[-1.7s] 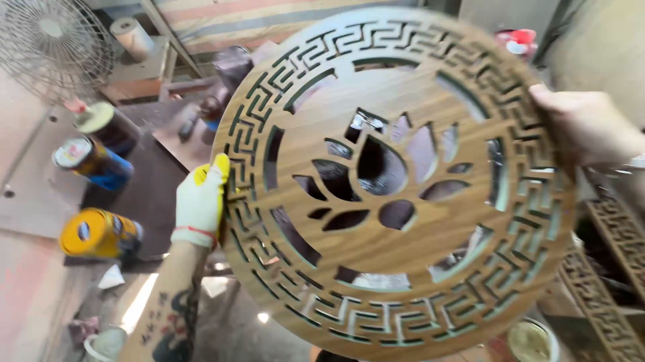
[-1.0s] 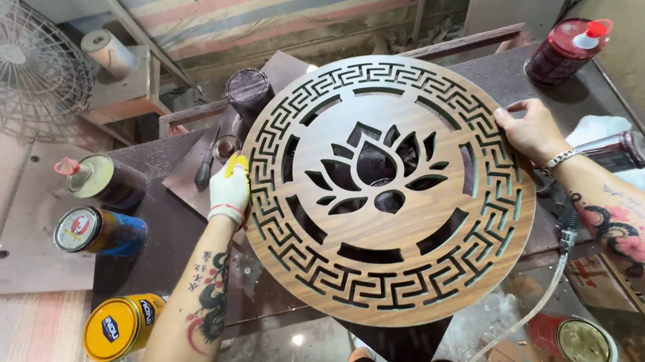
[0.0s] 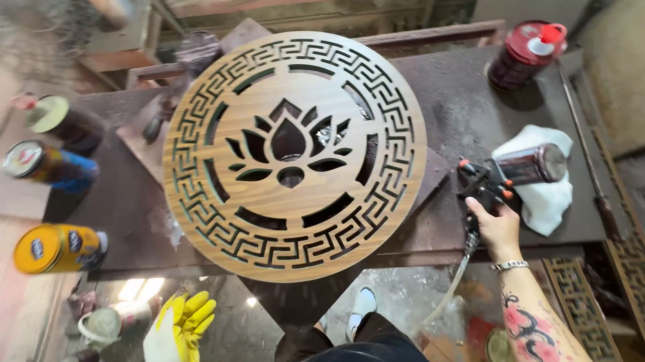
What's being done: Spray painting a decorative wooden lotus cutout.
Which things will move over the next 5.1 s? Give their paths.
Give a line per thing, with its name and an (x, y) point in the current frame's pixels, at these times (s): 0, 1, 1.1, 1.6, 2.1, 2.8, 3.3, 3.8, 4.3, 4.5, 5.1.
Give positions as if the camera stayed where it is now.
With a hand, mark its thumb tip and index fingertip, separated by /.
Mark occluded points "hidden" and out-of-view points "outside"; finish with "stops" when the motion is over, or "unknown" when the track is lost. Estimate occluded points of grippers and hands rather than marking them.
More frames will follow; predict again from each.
round wooden lotus cutout: (293, 156) (293, 156) (293, 156) (293, 156) (293, 156) (293, 156) (307, 150) (304, 153) (301, 161) (297, 159) (289, 155)
spray gun with metal cup and hose: (494, 181) (406, 73) (304, 74) (194, 65) (200, 41) (246, 5) outside outside (212, 34) (191, 44) (171, 60)
square paint-stained turntable board: (282, 171) (282, 171) (282, 171) (282, 171) (282, 171) (282, 171) (288, 169) (292, 171) (295, 175) (294, 173) (296, 167)
left hand: (172, 304)/(182, 295) (171, 288)/(184, 279) (174, 293)/(184, 284) (181, 314)/(189, 307) (180, 320)/(188, 312) (251, 308)/(264, 312) (285, 300)/(285, 306) (266, 301)/(272, 303) (246, 300)/(253, 296) (235, 296)/(243, 292) (219, 321)/(222, 308)
right hand: (473, 204)/(476, 206) (387, 124)/(391, 137) (285, 116)/(302, 104) (175, 90)/(189, 101) (185, 65)/(202, 74) (228, 28)/(241, 31) (248, 13)/(260, 6) (273, 9)/(283, 8) (193, 61)/(207, 67) (174, 75)/(188, 84) (151, 86)/(167, 94)

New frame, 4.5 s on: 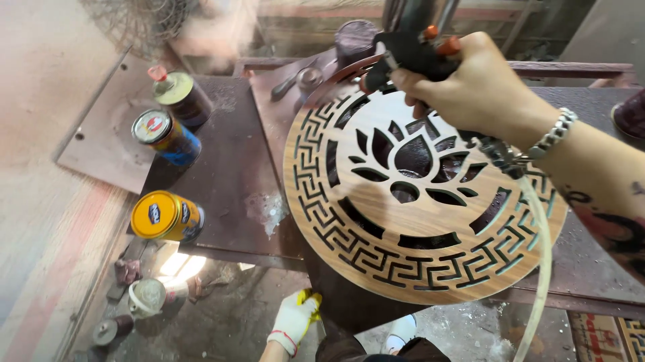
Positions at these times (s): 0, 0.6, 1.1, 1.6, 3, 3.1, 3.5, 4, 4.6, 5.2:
round wooden lotus cutout: (421, 176) (404, 173) (390, 173) (393, 167) (370, 165) (373, 165) (368, 156) (371, 154) (375, 149) (369, 143)
spray gun with metal cup and hose: (411, 52) (372, 64) (356, 64) (331, 64) (315, 70) (318, 66) (326, 58) (324, 42) (321, 46) (310, 48)
square paint-stained turntable board: (393, 186) (389, 183) (376, 182) (378, 173) (369, 175) (372, 174) (367, 167) (372, 167) (380, 162) (378, 161)
left hand: (317, 299)/(322, 297) (296, 322)/(296, 308) (268, 300)/(271, 293) (255, 268)/(257, 260) (312, 277)/(300, 262) (312, 270)/(298, 257) (316, 288)/(310, 276) (330, 317)/(317, 285) (313, 296)/(306, 271) (288, 277)/(287, 266)
right hand: (400, 80)/(404, 91) (359, 86)/(366, 96) (347, 85)/(354, 99) (323, 87)/(331, 94) (307, 91)/(316, 100) (311, 87)/(320, 98) (318, 77)/(328, 89) (318, 64)/(327, 74) (314, 68)/(324, 80) (305, 70)/(315, 81)

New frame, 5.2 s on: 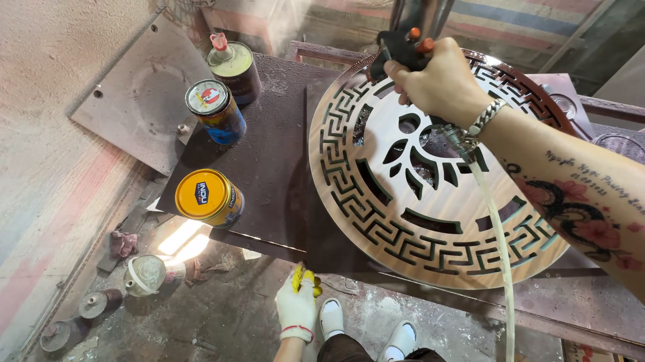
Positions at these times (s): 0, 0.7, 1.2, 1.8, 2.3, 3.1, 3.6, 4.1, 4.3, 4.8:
round wooden lotus cutout: (445, 156) (445, 152) (446, 147) (449, 139) (451, 134) (454, 129) (466, 127) (481, 123) stops
spray gun with metal cup and hose: (405, 48) (404, 53) (416, 46) (427, 34) (434, 28) (424, 28) (439, 24) (458, 11) (457, 14) (469, 6)
square paint-stained turntable board: (445, 176) (453, 177) (455, 187) (457, 190) (458, 195) (461, 199) (475, 211) (491, 220) (494, 227) (481, 236)
left hand: (308, 277)/(306, 266) (306, 258)/(303, 248) (304, 236)/(299, 220) (305, 262)/(307, 248) (479, 349)/(476, 344) (478, 329)/(473, 336) (434, 320)/(429, 329) (393, 300)/(394, 302) (381, 299)/(381, 302) (355, 321)/(350, 318)
right hand: (393, 70)/(399, 83) (391, 74)/(396, 84) (401, 66)/(406, 78) (413, 57)/(416, 69) (419, 49)/(424, 63) (410, 48)/(414, 56) (427, 34)/(429, 40) (442, 30)/(447, 40) (439, 33)/(442, 45) (450, 30)/(453, 38)

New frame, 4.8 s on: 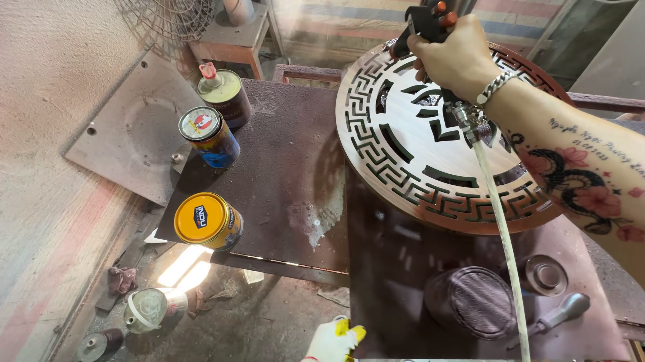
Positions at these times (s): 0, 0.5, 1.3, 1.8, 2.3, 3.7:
round wooden lotus cutout: (456, 129) (462, 131) (473, 135) (476, 138) (483, 136) (486, 150)
spray gun with metal cup and hose: (429, 22) (428, 34) (434, 38) (431, 49) (432, 67) (494, 70)
square paint-stained turntable board: (469, 236) (448, 240) (426, 244) (415, 247) (408, 238) (398, 244)
left hand: (359, 335)/(355, 333) (317, 312)/(317, 311) (281, 279)/(280, 272) (290, 274)/(286, 262) (323, 326)/(327, 310) (315, 321)/(302, 301)
right hand: (415, 45)/(419, 51) (414, 54)/(417, 63) (421, 59)/(425, 72) (419, 67)/(425, 79) (418, 87)/(423, 99) (474, 87)/(477, 90)

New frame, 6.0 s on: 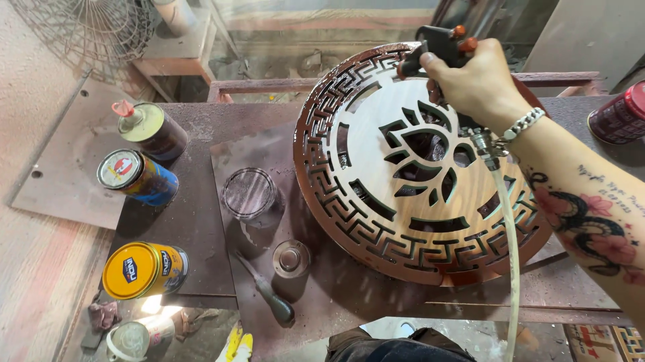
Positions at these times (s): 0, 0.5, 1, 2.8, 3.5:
spray gun with metal cup and hose: (445, 46) (474, 44) (408, 97) (418, 112) (435, 117)
right hand: (428, 60)/(434, 71) (455, 57)/(456, 71) (391, 113)/(404, 133) (420, 138)/(412, 143) (431, 141)/(435, 157)

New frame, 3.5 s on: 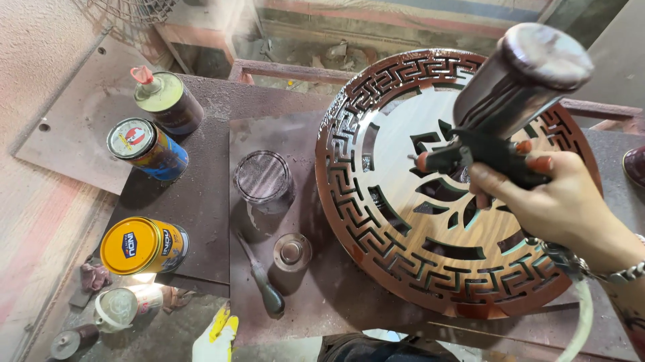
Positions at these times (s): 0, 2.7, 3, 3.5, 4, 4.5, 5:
round wooden lotus cutout: (456, 179) (449, 217) (459, 231) (452, 231) (447, 220) (443, 221) (435, 227)
spray gun with metal cup and hose: (489, 151) (478, 135) (471, 132) (493, 121) (487, 116) (476, 109) (478, 106)
square paint-stained turntable board: (368, 226) (396, 217) (411, 226) (426, 231) (426, 231) (416, 226) (417, 233)
left hand: (234, 325)/(230, 312) outside outside/(299, 341) (463, 299)/(426, 264) (475, 243)/(423, 195) (464, 243)/(416, 194) (448, 244)/(405, 184)
right hand: (481, 176)/(480, 192) (459, 152)/(462, 165) (455, 149)/(456, 166) (472, 136)/(471, 149) (467, 132)/(470, 150) (460, 127)/(460, 138) (462, 125)/(464, 139)

